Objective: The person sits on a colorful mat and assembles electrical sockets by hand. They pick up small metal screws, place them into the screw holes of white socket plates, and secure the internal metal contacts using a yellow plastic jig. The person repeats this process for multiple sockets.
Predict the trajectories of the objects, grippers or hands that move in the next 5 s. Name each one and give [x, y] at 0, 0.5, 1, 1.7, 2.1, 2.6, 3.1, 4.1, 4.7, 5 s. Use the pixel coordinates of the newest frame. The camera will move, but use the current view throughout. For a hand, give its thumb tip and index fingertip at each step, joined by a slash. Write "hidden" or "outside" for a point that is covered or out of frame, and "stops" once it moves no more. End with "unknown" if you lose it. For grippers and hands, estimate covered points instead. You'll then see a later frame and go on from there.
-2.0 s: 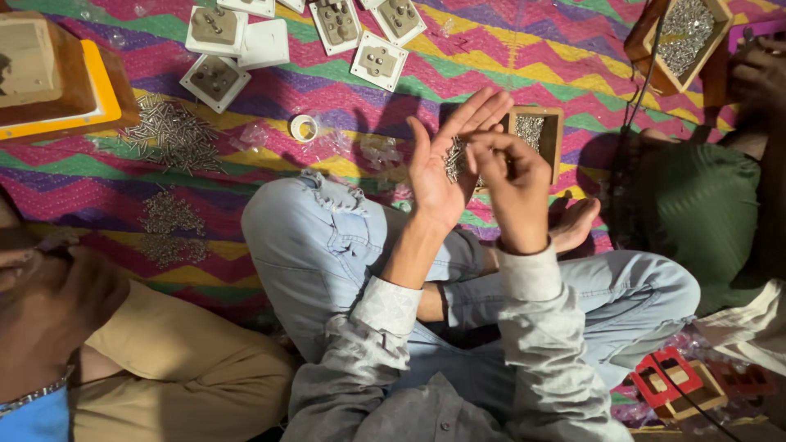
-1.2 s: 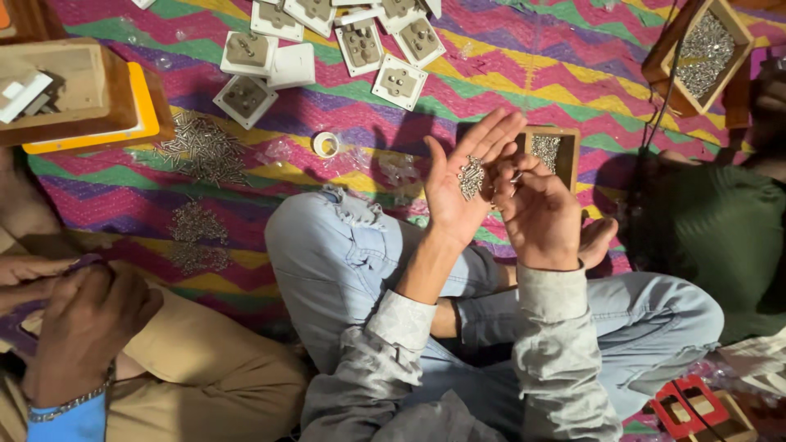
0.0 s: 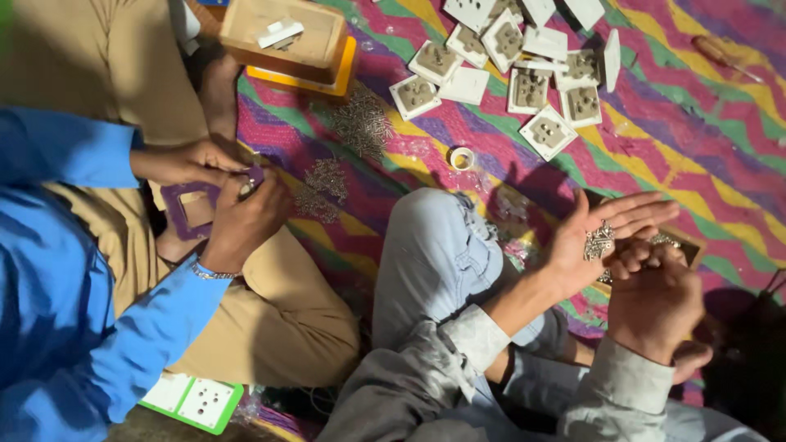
handful of small metal screws: [598, 242] [593, 239] hidden hidden [585, 249] [582, 250] [583, 251] [585, 257] [588, 249] [579, 252]
left hand: [576, 184]/[660, 200] [570, 189]/[652, 198] [568, 192]/[646, 205] [569, 184]/[645, 206] [568, 196]/[635, 204] [555, 196]/[638, 199] [557, 197]/[639, 202] [559, 200]/[653, 207] [561, 192]/[647, 203] [558, 192]/[649, 199]
right hand: [678, 261]/[660, 260] [591, 244]/[604, 231] [590, 242]/[603, 234] [594, 237]/[609, 238] [630, 267]/[625, 256] [579, 269]/[597, 255] [592, 270]/[595, 263] [593, 261]/[602, 256] [654, 281]/[640, 262] [584, 257]/[596, 245]

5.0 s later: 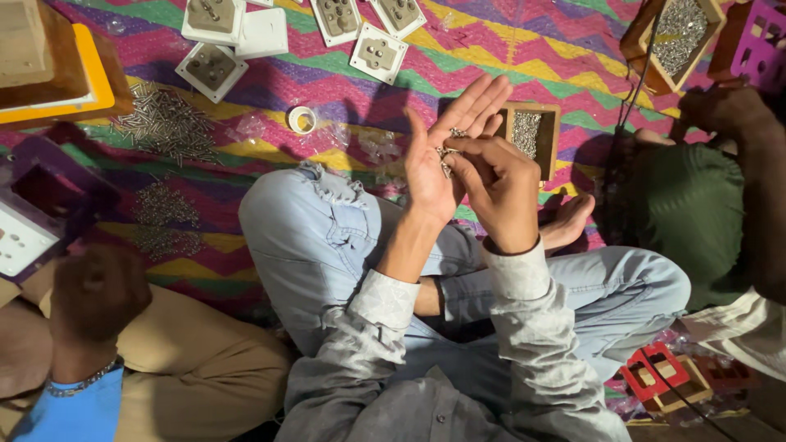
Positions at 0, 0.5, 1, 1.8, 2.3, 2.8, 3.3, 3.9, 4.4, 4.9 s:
left hand: [403, 106]/[487, 77] [404, 107]/[486, 81] [403, 107]/[484, 79] [402, 111]/[486, 80] [400, 110]/[480, 79] [401, 109]/[481, 79] [396, 108]/[475, 80] [391, 106]/[468, 74] [393, 109]/[471, 76] [394, 104]/[471, 69]
right hand: [453, 161]/[458, 144] [521, 164]/[511, 156] [450, 160]/[458, 146] [460, 152]/[470, 134] [509, 147]/[505, 145] [508, 149]/[491, 154] [451, 176]/[451, 158] [502, 166]/[490, 165] [442, 174]/[447, 158] [505, 151]/[493, 149]

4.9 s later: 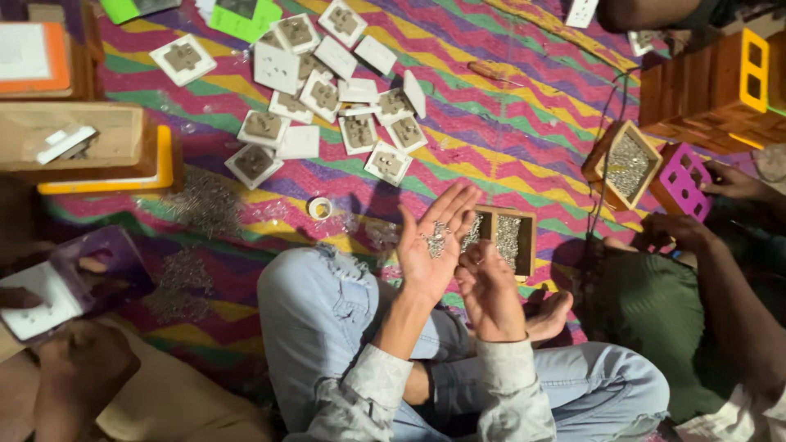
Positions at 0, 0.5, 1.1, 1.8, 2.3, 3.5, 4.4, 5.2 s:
handful of small metal screws: [436, 239] [452, 228] [459, 220] [456, 233] [446, 242] [447, 239] [446, 241] [444, 246]
left hand: [398, 203]/[460, 182] [428, 192]/[475, 194] [429, 189]/[473, 191] [449, 207]/[479, 188] [410, 209]/[471, 193] [407, 203]/[474, 187] [404, 210]/[472, 192] [404, 211]/[466, 196]
right hand: [489, 247]/[479, 245] [455, 261]/[457, 254] [468, 241]/[474, 238] [461, 255]/[463, 247] [444, 270]/[448, 263] [522, 251]/[508, 254] [444, 260]/[452, 248] [545, 274]/[538, 266]

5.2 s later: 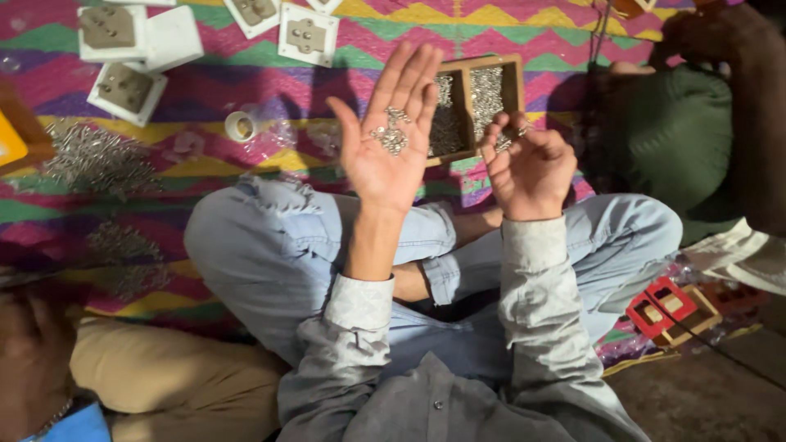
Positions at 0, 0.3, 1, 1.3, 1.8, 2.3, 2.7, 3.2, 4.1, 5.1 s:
handful of small metal screws: [392, 133] [394, 133] [395, 131] [395, 132] [396, 132] [400, 130] [413, 133] [427, 131] [421, 129] [415, 137]
small bunch of sorted screws: [504, 141] [497, 132] [458, 120] [456, 123] hidden hidden hidden hidden hidden hidden
left hand: [323, 99]/[407, 50] [328, 96]/[407, 48] [328, 95]/[407, 49] [330, 97]/[407, 49] [331, 96]/[412, 46] [328, 101]/[420, 44] [351, 104]/[439, 53] [380, 106]/[456, 57] [378, 101]/[450, 59] [372, 109]/[439, 69]
right hand: [533, 131]/[523, 123] [565, 130]/[528, 109] [517, 96]/[461, 80] [514, 96]/[460, 79] [509, 102]/[470, 80] [414, 139]/[414, 118] [420, 140]/[429, 131] [428, 142]/[441, 134] [421, 138]/[437, 131] [489, 147]/[471, 130]

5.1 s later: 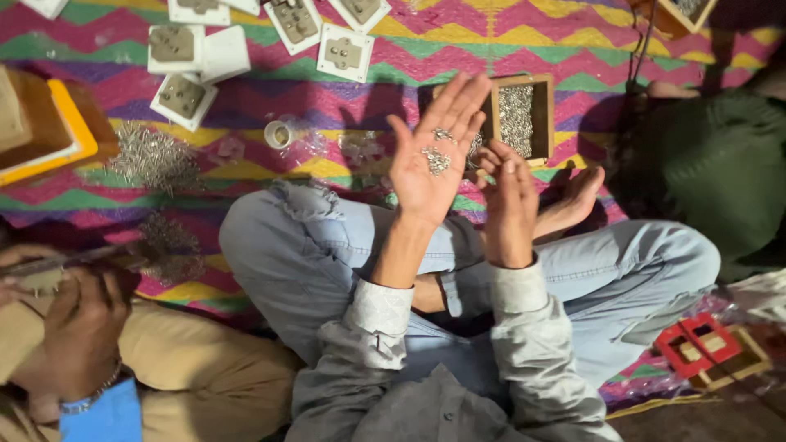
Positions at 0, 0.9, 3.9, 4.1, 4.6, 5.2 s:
left hand: [394, 127]/[463, 90] [115, 234]/[131, 221] [174, 207]/[164, 201] [365, 153]/[355, 143] [537, 191]/[517, 181] [555, 229]/[525, 212]
right hand: [511, 168]/[494, 149] [500, 104]/[475, 105] unknown

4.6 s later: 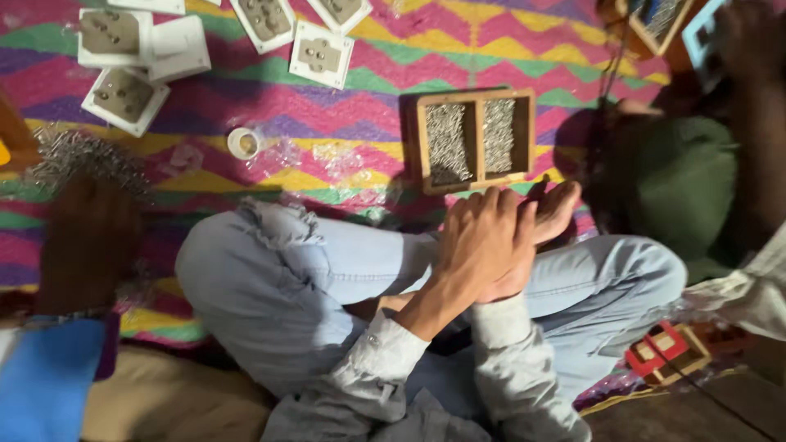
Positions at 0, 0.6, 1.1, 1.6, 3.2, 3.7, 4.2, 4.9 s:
two-compartment wooden screw tray: [475, 139] [475, 139] [482, 136] [475, 140] [470, 137] [470, 137] [470, 137] [464, 68]
wooden socket box with yellow faceplate: hidden hidden hidden hidden outside outside outside [489, 183]
left hand: [537, 211]/[514, 198] [547, 246]/[515, 227] [542, 244]/[513, 222] [536, 221]/[508, 215] [468, 231]/[465, 199] [480, 244]/[469, 224] [484, 209]/[473, 183] [468, 122]/[463, 115]
right hand: [526, 209]/[513, 247] [617, 115]/[583, 159] [625, 126]/[566, 110] [491, 128]/[521, 88] outside unknown

